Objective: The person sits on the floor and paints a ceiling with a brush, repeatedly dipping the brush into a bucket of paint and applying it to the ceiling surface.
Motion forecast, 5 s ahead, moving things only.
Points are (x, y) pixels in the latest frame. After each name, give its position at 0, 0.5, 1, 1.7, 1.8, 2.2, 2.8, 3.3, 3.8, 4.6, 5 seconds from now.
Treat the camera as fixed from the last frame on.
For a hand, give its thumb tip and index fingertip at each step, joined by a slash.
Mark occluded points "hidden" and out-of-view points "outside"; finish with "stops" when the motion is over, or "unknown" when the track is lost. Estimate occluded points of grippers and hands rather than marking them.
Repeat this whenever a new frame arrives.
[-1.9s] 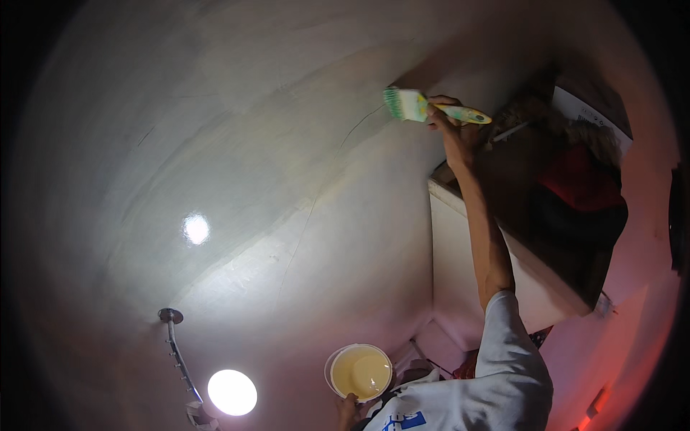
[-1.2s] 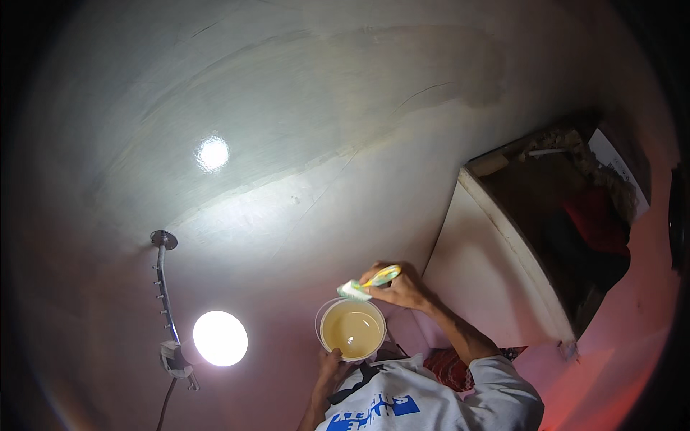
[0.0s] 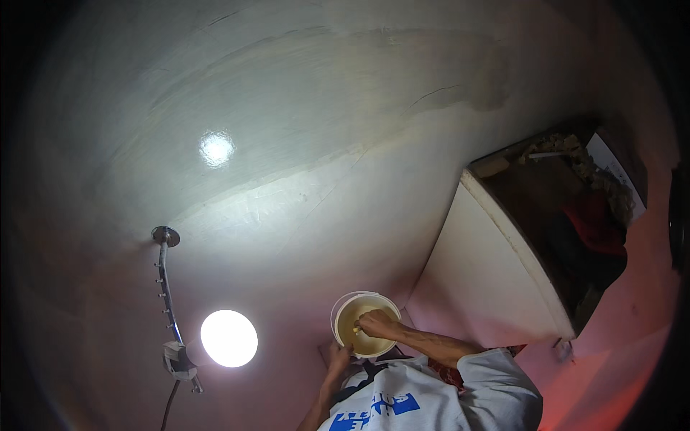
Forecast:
green and yellow paintbrush: (360, 325) (369, 317) (412, 273) (473, 166) (483, 166) (423, 190) (408, 272) (363, 301) (367, 307) (401, 284) (418, 228)
small white paint bucket: (367, 324) (365, 322) (353, 321) (343, 330) (343, 330) (345, 329) (365, 313) (371, 312) (370, 310) (361, 310) (325, 334)
left hand: (353, 343)/(350, 336) (352, 339)/(349, 331) (337, 343)/(338, 337) (333, 353)/(331, 345) (334, 355)/(330, 344) (335, 352)/(332, 342) (348, 334)/(347, 322) (355, 334)/(352, 320) (357, 332)/(351, 319) (348, 331)/(344, 318) (309, 355)/(310, 346)
right hand: (365, 326)/(357, 325) (367, 319)/(363, 313) (419, 274)/(417, 268) (473, 170)/(476, 162) (481, 170)/(487, 164) (421, 198)/(425, 187) (413, 277)/(407, 269) (371, 301)/(367, 301) (370, 311)/(363, 306) (409, 283)/(402, 278) (423, 232)/(427, 220)

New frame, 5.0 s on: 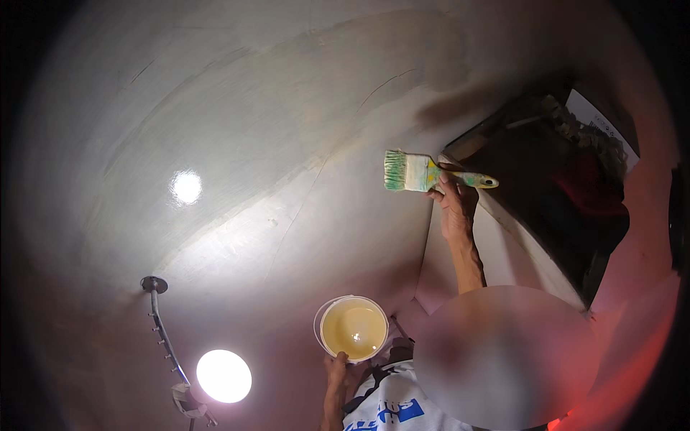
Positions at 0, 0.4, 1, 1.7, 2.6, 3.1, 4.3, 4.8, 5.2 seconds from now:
green and yellow paintbrush: (437, 175) (448, 152) (379, 186) (379, 174) (374, 190) (459, 155) (425, 174) (465, 146) (465, 146)
small white paint bucket: (354, 329) (353, 329) (338, 330) (337, 334) (347, 340) (343, 343) (346, 343) stops
left hand: (344, 356)/(341, 345) (347, 351)/(346, 344) (330, 351)/(328, 345) (330, 354)/(328, 348) (339, 361)/(338, 356) (336, 364)/(334, 359) (339, 363)/(335, 355) stops
right hand: (444, 175)/(442, 166) (450, 152)/(452, 143) (376, 189)/(378, 177) (376, 180)/(378, 167) (373, 195)/(375, 184) (454, 157)/(457, 151) (420, 179)/(421, 170) (462, 150)/(465, 142) (456, 147)/(459, 143)

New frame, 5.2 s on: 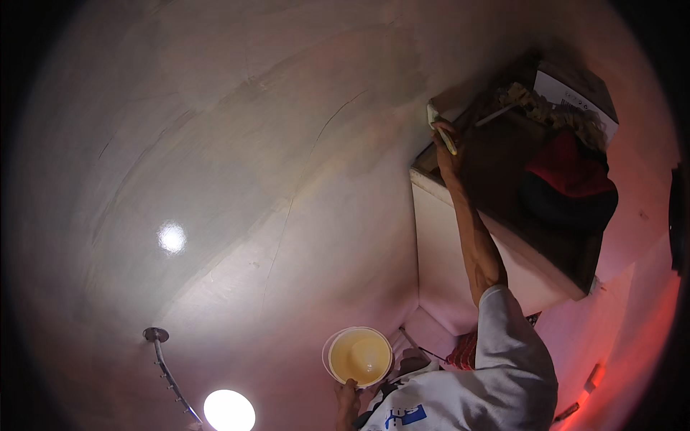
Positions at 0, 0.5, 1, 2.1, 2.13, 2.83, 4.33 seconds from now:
green and yellow paintbrush: (442, 129) (450, 125) (416, 160) (379, 337) (378, 337) (369, 333) (451, 122)
small white paint bucket: (359, 358) (359, 358) (361, 355) (383, 333) (383, 333) (381, 335) (357, 353)
left hand: (354, 380)/(352, 373) (353, 380)/(350, 373) (355, 379)/(351, 369) (371, 359)/(365, 346) (371, 359)/(365, 346) (371, 360)/(365, 349) (352, 376)/(347, 369)
right hand: (432, 132)/(435, 127) (450, 125)/(449, 122) (410, 167)/(411, 159) (385, 339)/(379, 338) (382, 338)/(377, 336) (374, 335)/(367, 336) (451, 121)/(451, 117)

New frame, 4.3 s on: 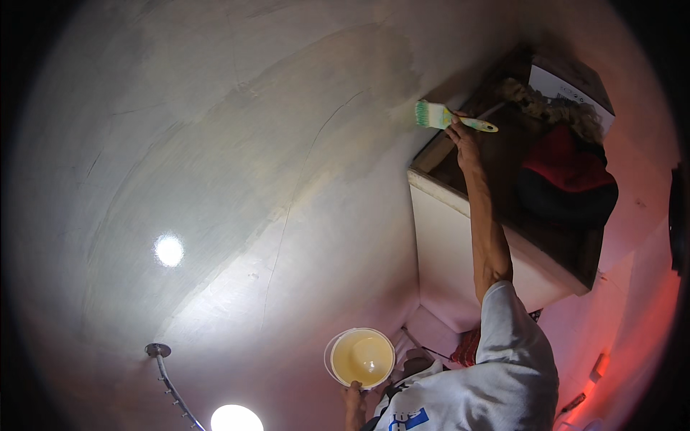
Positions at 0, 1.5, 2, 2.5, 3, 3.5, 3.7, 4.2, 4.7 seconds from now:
green and yellow paintbrush: (453, 119) (423, 169) (447, 140) (440, 130) (432, 120) (460, 91) (464, 87) (411, 139) (453, 104)
right hand: (452, 118)/(452, 114) (422, 173)/(424, 167) (439, 144)/(443, 140) (438, 133)/(439, 128) (424, 125)/(427, 117) (457, 89)/(457, 85) (459, 88)/(461, 83) (409, 140)/(411, 129) (445, 105)/(447, 99)

